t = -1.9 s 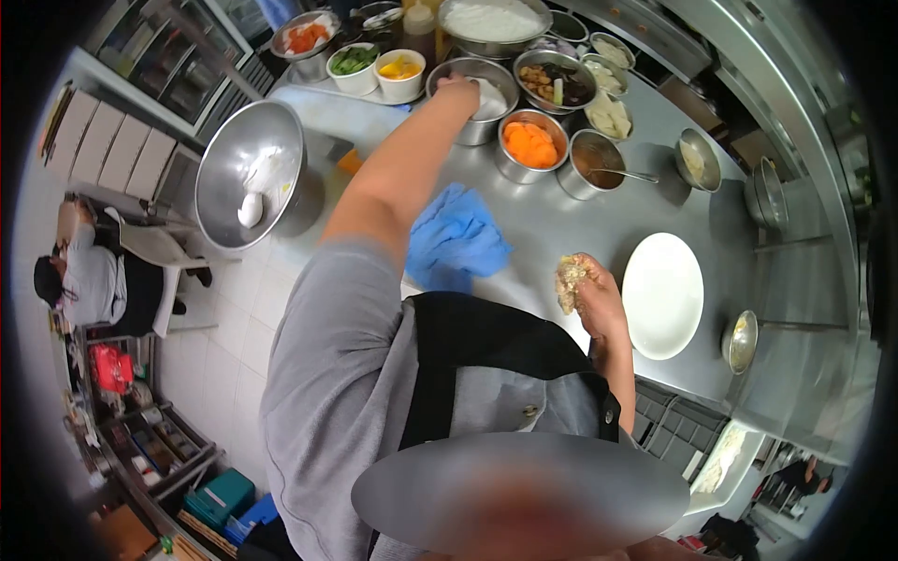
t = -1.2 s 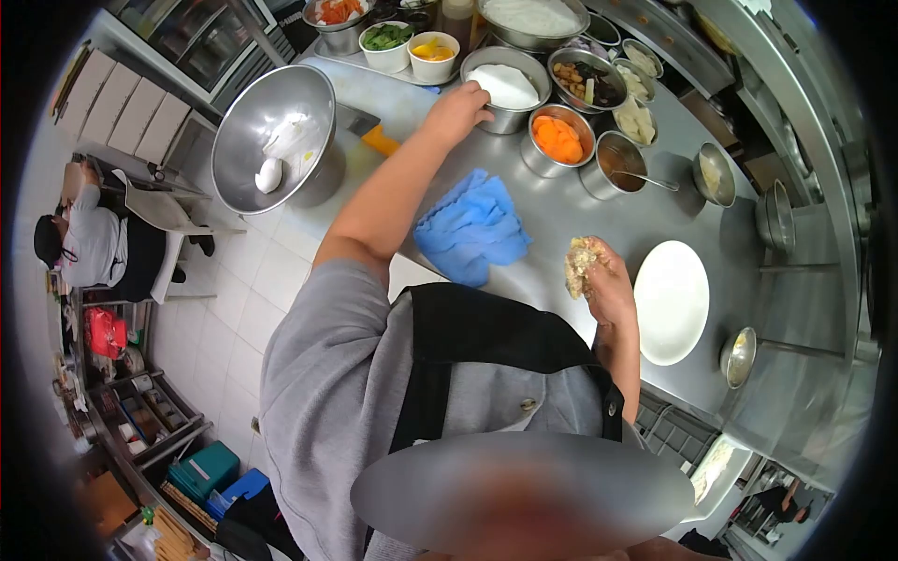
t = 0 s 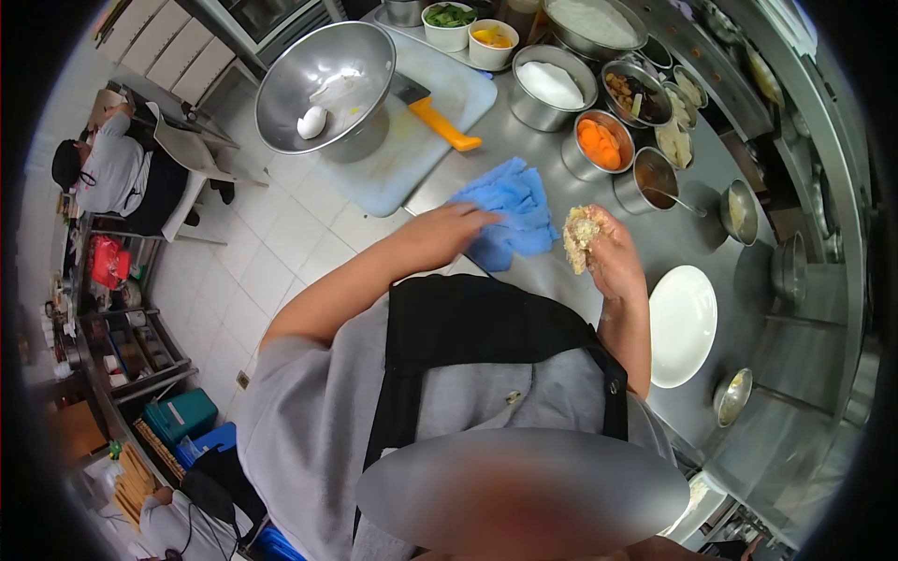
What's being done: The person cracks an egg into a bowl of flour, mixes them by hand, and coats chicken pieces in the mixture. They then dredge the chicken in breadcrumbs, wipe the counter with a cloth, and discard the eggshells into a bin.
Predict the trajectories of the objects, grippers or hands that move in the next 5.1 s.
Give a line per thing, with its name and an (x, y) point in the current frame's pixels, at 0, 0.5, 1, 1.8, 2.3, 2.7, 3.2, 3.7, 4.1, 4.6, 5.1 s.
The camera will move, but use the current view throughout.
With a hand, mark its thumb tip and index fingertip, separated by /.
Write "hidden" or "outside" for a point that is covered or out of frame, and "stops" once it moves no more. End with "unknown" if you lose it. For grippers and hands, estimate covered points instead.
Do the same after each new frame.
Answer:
blue cleaning cloth: (508, 210) (528, 170) (490, 163) (443, 241) (529, 211) (418, 260) (514, 227) stops
large steel mixing bowl with an egg: (326, 87) (326, 87) (326, 87) (326, 87) (326, 87) (326, 87) (326, 87) (329, 78) (398, 24) (554, 0) (577, 8)
straight-sided steel pot: (359, 136) (359, 136) (359, 136) (359, 136) (359, 136) (359, 136) (359, 136) (359, 138) (407, 107) (549, 77) (555, 84)
clump of floury food scraps: (579, 237) (594, 264) (588, 258) (670, 314) (662, 358) (657, 328) (605, 283) (563, 262) (596, 318) (603, 400) (612, 406)
left hand: (463, 243)/(490, 223) (544, 184)/(566, 163) (519, 172)/(507, 134) (433, 274)/(472, 252) (556, 266)/(566, 238) (424, 273)/(424, 246) (299, 136)/(235, 139) (298, 129)/(305, 130) (340, 79)/(352, 72) (491, 29)/(495, 34) (526, 38)/(532, 38)
right hand: (585, 236)/(575, 213) (597, 264)/(588, 242) (592, 258)/(582, 240) (676, 319)/(676, 290) (667, 359)/(666, 334) (663, 329)/(659, 306) (609, 286)/(602, 252) (566, 267)/(560, 242) (593, 324)/(592, 304) (613, 403)/(613, 383) (621, 411)/(622, 391)

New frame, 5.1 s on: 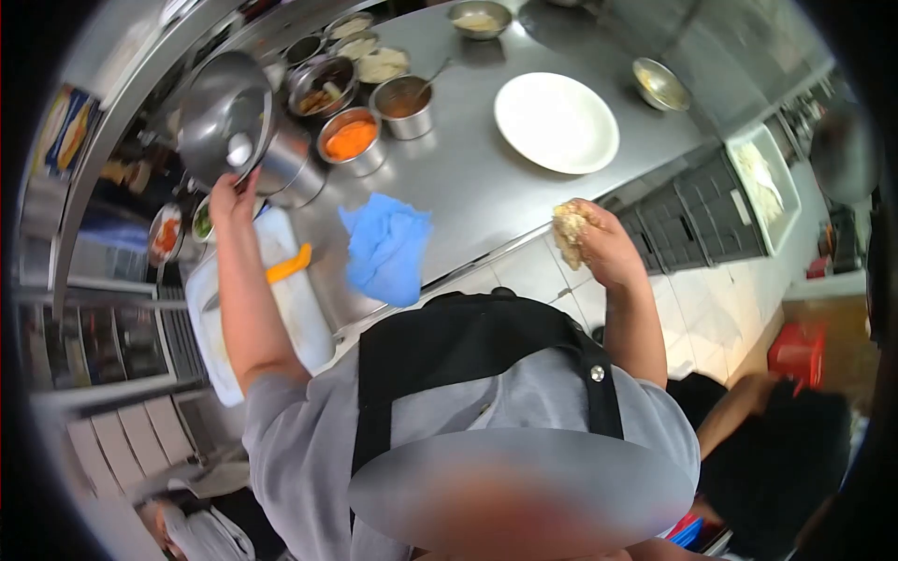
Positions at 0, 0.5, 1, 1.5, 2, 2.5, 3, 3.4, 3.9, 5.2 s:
blue cleaning cloth: (386, 248) (386, 248) (386, 248) (378, 236) (344, 192) (331, 250) (371, 337) (392, 247) (428, 217) (490, 68)
large steel mixing bowl with an egg: (224, 121) (248, 132) (249, 148) stops
clump of floury food scraps: (568, 233) (572, 220) (566, 186) (562, 174) (565, 175) (545, 177) (562, 171) (596, 196) (637, 248) (709, 140)
left hand: (236, 173)/(239, 167) (253, 184)/(250, 178) (356, 218)/(334, 207) (414, 240)/(384, 220) (342, 191)/(327, 179) (351, 253)/(334, 243) (385, 350)/(361, 333) (432, 252)/(414, 230) (435, 239)/(419, 209) (504, 80)/(501, 64)
right hand: (574, 225)/(560, 216) (575, 209)/(560, 202) (570, 178)/(550, 168) (564, 168)/(543, 159) (568, 168)/(547, 162) (547, 170)/(526, 164) (565, 167)/(542, 160) (598, 191)/(577, 180) (641, 242)/(623, 230) (710, 131)/(701, 131)

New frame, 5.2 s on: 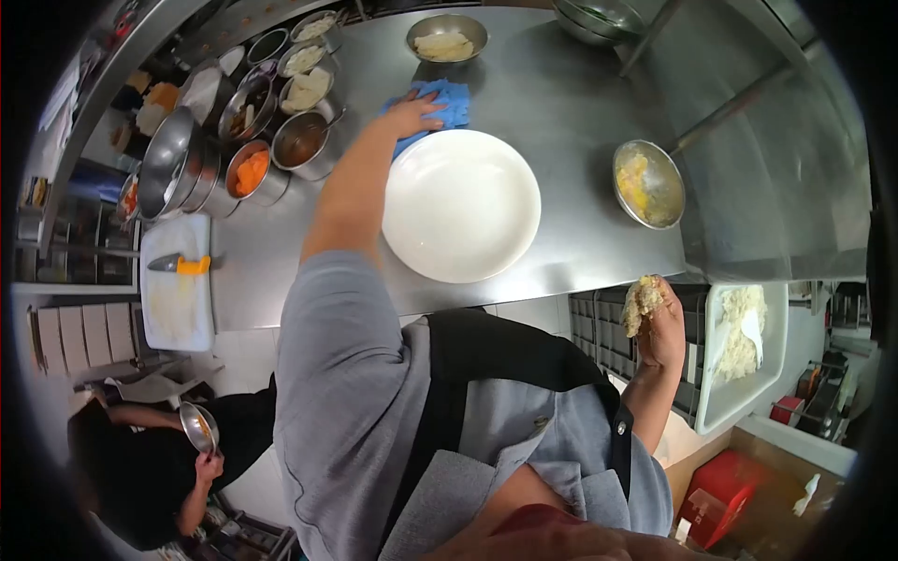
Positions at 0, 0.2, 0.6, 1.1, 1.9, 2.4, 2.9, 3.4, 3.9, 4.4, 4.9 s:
blue cleaning cloth: (432, 109) (381, 145) (351, 226) (232, 308) (243, 265) (233, 266) stops
clump of floury food scraps: (641, 303) (618, 286) (502, 278) (355, 319) (335, 299) (224, 314) (134, 404) (104, 348) (93, 322) (89, 268) (100, 206)
left hand: (436, 129)/(444, 108) (391, 166)/(399, 143) (359, 255)/(363, 230) (236, 330)/(226, 317) (257, 270)/(239, 257) (211, 349)/(203, 341) (218, 459)/(219, 454) (176, 432)/(183, 431) (143, 378)/(148, 379) (131, 314)/(134, 315) (129, 261)/(131, 262)
right hand: (648, 293)/(639, 284) (625, 277)/(615, 267) (503, 267)/(492, 252) (351, 314)/(344, 294) (336, 292)/(313, 278) (214, 307)/(215, 302) (125, 395)/(128, 400) (98, 340)/(100, 347) (89, 311)/(89, 318) (87, 260)/(87, 262) (99, 200)/(99, 200)

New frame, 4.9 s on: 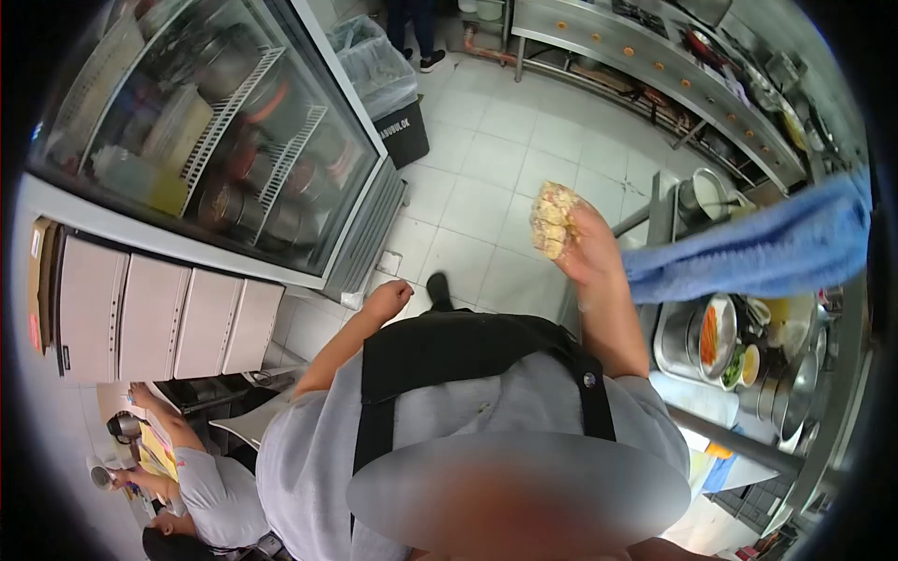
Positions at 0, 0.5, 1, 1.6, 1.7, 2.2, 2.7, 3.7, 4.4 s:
clump of floury food scraps: (553, 219) (536, 78) (498, 20) (401, 7) (386, 13) (357, 40) (356, 46) hidden hidden
left hand: (410, 290)/(408, 291) (412, 177)/(410, 181) (405, 149)/(403, 153) (415, 187)/(414, 194) (409, 188)/(410, 193) (426, 215)/(428, 221) (428, 172)/(430, 178) (434, 175)/(435, 185) (433, 179)/(431, 187)
right hand: (566, 204)/(545, 192) (541, 70)/(531, 64) (498, 12)/(491, 13) (397, 0)/(390, 3) (384, 6)/(376, 10) (354, 37)/(348, 39) (348, 44)/(348, 46) (343, 64)/(347, 70) (357, 63)/(353, 65)

